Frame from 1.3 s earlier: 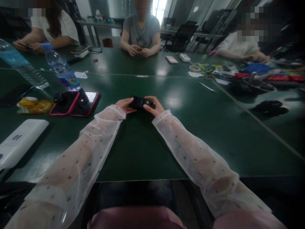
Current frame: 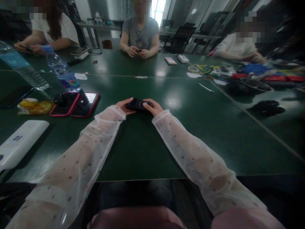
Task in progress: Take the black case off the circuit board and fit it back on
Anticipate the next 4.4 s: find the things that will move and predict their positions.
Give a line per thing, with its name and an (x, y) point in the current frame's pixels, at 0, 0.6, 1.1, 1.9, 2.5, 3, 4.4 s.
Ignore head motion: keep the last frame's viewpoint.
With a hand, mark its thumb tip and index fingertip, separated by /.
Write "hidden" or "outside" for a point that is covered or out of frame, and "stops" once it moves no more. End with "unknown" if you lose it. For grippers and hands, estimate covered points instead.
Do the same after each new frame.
black plastic case: (140, 106) (138, 105) (142, 100) (154, 99) (153, 100) (144, 100) (141, 106)
left hand: (133, 98)/(134, 100) (131, 95)/(133, 99) (127, 94)/(133, 100) (131, 102)/(134, 100) (132, 102)/(135, 100) (131, 102)/(134, 101) (133, 99)/(134, 99)
right hand: (143, 104)/(142, 102) (139, 112)/(141, 100) (143, 107)/(147, 97) (154, 104)/(159, 96) (152, 105)/(157, 96) (145, 106)/(149, 96) (143, 106)/(142, 101)

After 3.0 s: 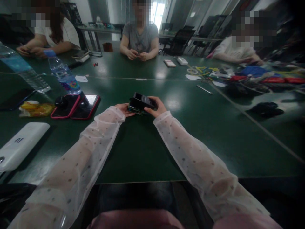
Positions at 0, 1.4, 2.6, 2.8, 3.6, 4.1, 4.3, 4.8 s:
black plastic case: (143, 103) (140, 108) (140, 108) (140, 108) (137, 107) (140, 105) (150, 97) (152, 101)
left hand: (130, 105)/(134, 103) (133, 101)/(133, 102) (132, 100)/(134, 102) (132, 100)/(134, 102) (132, 98)/(133, 101) (128, 96)/(134, 102) (129, 99)/(133, 102) (129, 100)/(132, 102)
right hand: (145, 109)/(148, 98) (142, 108)/(142, 104) (141, 110)/(141, 104) (141, 109)/(141, 104) (138, 114)/(140, 103) (141, 110)/(144, 101) (151, 102)/(154, 95) (152, 105)/(157, 97)

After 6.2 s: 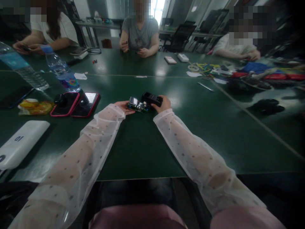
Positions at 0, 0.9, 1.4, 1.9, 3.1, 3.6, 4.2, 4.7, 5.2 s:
black plastic case: (152, 100) (139, 104) (138, 105) (140, 105) (140, 105) (139, 105) (147, 97) (157, 95) (154, 99)
left hand: (129, 102)/(134, 101) (128, 95)/(134, 100) (131, 99)/(132, 98) (132, 100)/(134, 98) (132, 99)/(133, 99) (129, 95)/(133, 99) (129, 99)/(133, 100) (125, 92)/(132, 99) (129, 95)/(133, 99)
right hand: (152, 105)/(158, 96) (140, 111)/(144, 101) (144, 103)/(144, 99) (142, 108)/(142, 101) (141, 108)/(143, 102) (140, 112)/(142, 101) (147, 103)/(152, 94) (156, 101)/(163, 92) (153, 103)/(160, 94)

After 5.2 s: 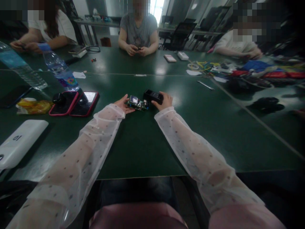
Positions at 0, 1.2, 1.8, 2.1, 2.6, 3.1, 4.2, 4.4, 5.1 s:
black plastic case: (153, 97) (144, 96) (140, 104) (140, 104) (141, 105) (141, 104) (138, 105) (138, 104) (158, 93)
left hand: (129, 94)/(132, 97) (130, 103)/(134, 98) (131, 96)/(133, 98) (132, 101)/(133, 97) (133, 101)/(135, 98) (133, 97)/(134, 97) (130, 95)/(134, 98) stops
right hand: (153, 102)/(159, 93) (146, 102)/(150, 92) (141, 110)/(144, 99) (140, 108)/(143, 99) (143, 106)/(143, 98) (143, 104)/(143, 98) (140, 106)/(141, 101) (138, 110)/(141, 101) (156, 98)/(162, 91)

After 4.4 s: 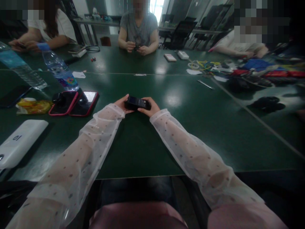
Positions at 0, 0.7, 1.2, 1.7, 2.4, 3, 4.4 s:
black plastic case: (138, 104) (158, 93) (155, 98) (155, 98) (154, 92) (140, 102) (140, 104)
right hand: (138, 110)/(141, 100) (156, 97)/(162, 91) (152, 102)/(159, 92) (152, 102)/(160, 92) (152, 99)/(158, 90) (141, 109)/(144, 98) (142, 106)/(143, 100)

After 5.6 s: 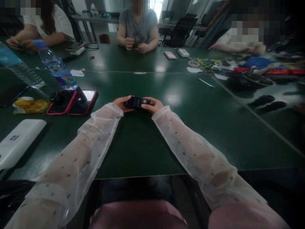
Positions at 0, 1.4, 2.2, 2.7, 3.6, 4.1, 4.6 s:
black plastic case: (140, 103) (140, 100) (155, 93) (154, 96) (155, 95) (144, 96) (140, 102)
left hand: (131, 96)/(134, 97) (129, 92)/(133, 96) (134, 109)/(134, 98) (134, 109)/(133, 99) (134, 108)/(134, 97) (134, 108)/(132, 98) (135, 102)/(133, 97)
right hand: (141, 106)/(141, 99) (139, 108)/(143, 97) (154, 100)/(159, 92) (153, 102)/(159, 91) (153, 100)/(159, 91) (144, 103)/(148, 91) (140, 110)/(143, 97)

